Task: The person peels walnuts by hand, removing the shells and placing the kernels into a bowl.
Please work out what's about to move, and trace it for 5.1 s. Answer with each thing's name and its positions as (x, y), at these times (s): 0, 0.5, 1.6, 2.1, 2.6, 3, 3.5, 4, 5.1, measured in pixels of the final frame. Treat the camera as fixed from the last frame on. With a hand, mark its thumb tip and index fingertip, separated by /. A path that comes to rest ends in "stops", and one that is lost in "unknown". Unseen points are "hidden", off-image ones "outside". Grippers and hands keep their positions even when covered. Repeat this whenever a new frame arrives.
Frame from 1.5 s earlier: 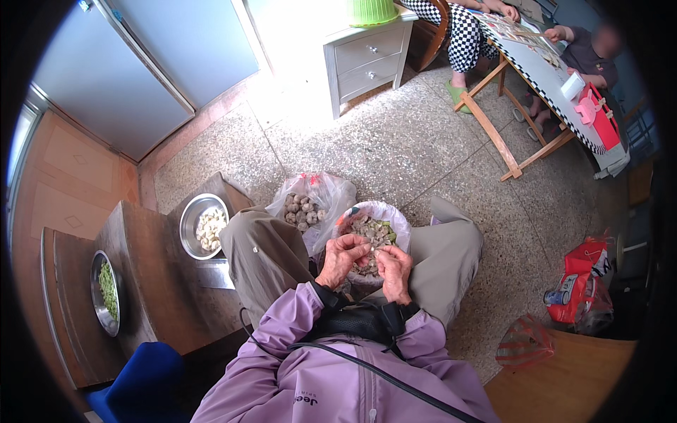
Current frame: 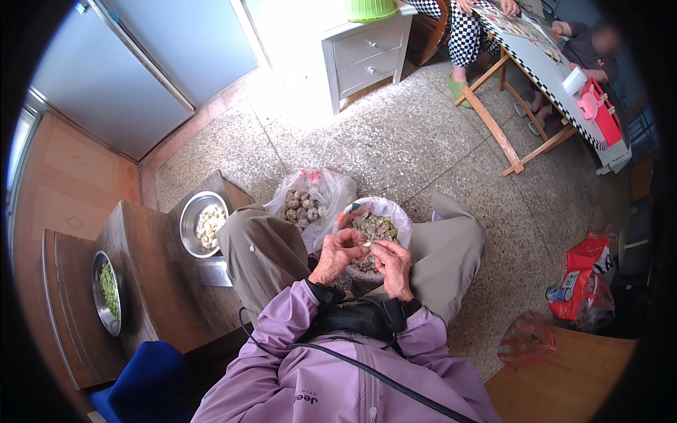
small pale garlic clove: (368, 243) (367, 245) (369, 245) (225, 205) hidden hidden hidden hidden hidden
small pale garlic clove: hidden hidden hidden hidden (382, 256) (381, 249) (367, 247) stops
left hand: (366, 249)/(366, 242) (366, 254)/(365, 249) (366, 250)/(367, 248) (217, 205)/(224, 206) (199, 212)/(202, 209) (379, 261)/(378, 255) (372, 252)/(367, 253) (362, 245)/(363, 243) (363, 245)/(363, 246)
right hand: (375, 247)/(372, 243) (373, 250)/(371, 248) (378, 250)/(376, 250) (381, 246)/(381, 249) (390, 238)/(377, 234) (392, 238)/(377, 230) (383, 241)/(377, 236) (366, 243)/(361, 252) (366, 245)/(366, 257)

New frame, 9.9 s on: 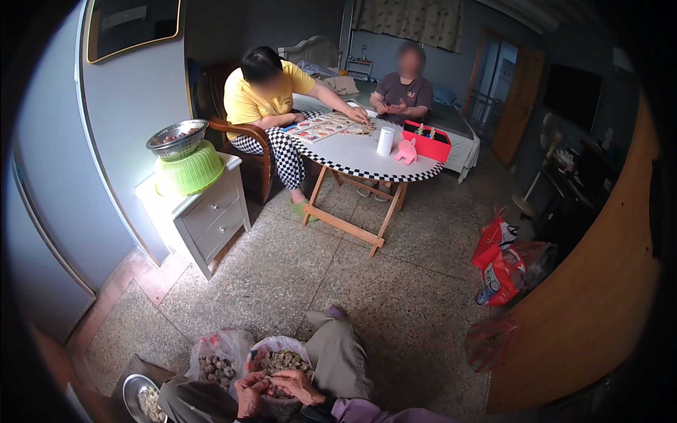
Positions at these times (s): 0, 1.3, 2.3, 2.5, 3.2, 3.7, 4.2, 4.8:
right hand: (274, 379)/(270, 380) (284, 376)/(282, 375) (285, 378)/(284, 381) (285, 378)/(284, 381) (284, 378)/(283, 379) (290, 371)/(290, 375) (283, 378)/(283, 379) (280, 378)/(281, 377)

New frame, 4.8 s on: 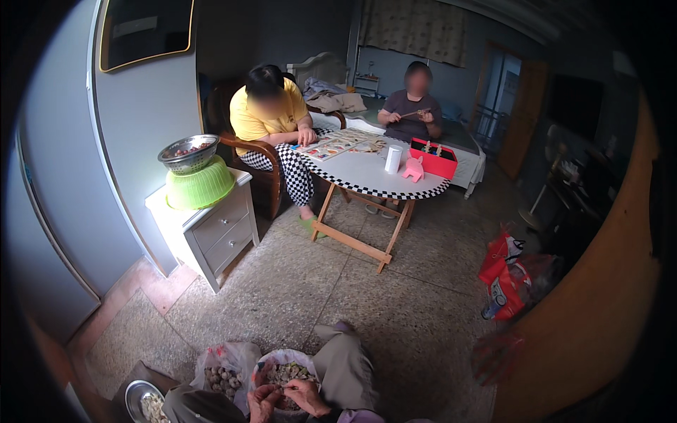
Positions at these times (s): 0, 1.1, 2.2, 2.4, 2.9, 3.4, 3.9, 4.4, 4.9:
small pale garlic clove: (282, 389) (276, 389) (279, 377) (280, 375) (277, 380) (283, 383) (258, 369) hidden hidden
left hand: (278, 391)/(279, 385) (273, 389)/(273, 387) (279, 394)/(279, 391) (279, 379)/(275, 376) (277, 384)/(280, 379) (280, 384)/(285, 378) (259, 375)/(258, 367) (137, 391)/(138, 390) (257, 369)/(261, 375)
right hand: (285, 389)/(286, 389) (282, 391)/(280, 392) (287, 390)/(288, 391) (295, 371)/(294, 372) (300, 377)/(299, 377) (288, 379)/(287, 381) (294, 373)/(296, 375) (302, 374)/(303, 379) (296, 382)/(288, 371)

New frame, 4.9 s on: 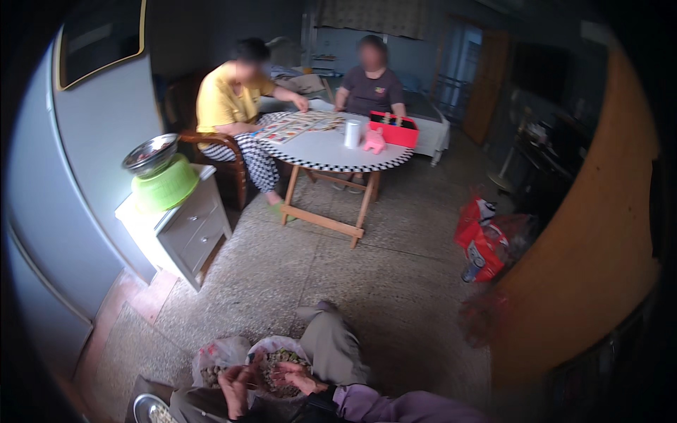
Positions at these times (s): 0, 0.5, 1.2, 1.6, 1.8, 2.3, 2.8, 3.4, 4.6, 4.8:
left hand: (242, 370)/(247, 376) (287, 373)/(290, 372) (271, 377)/(272, 371) (270, 376)/(271, 369) (270, 377)/(271, 370) (269, 376)/(269, 369) (270, 382)/(255, 362) (273, 374)/(273, 370) (262, 374)/(261, 364) (262, 376)/(262, 368)
right hand: (283, 376)/(273, 366) (283, 382)/(269, 361) (279, 376)/(273, 374) (278, 376)/(274, 372) (278, 378)/(274, 371) (278, 377)/(274, 369) (278, 381)/(274, 375) (282, 374)/(279, 370) (270, 377)/(265, 378) (269, 377)/(265, 378)

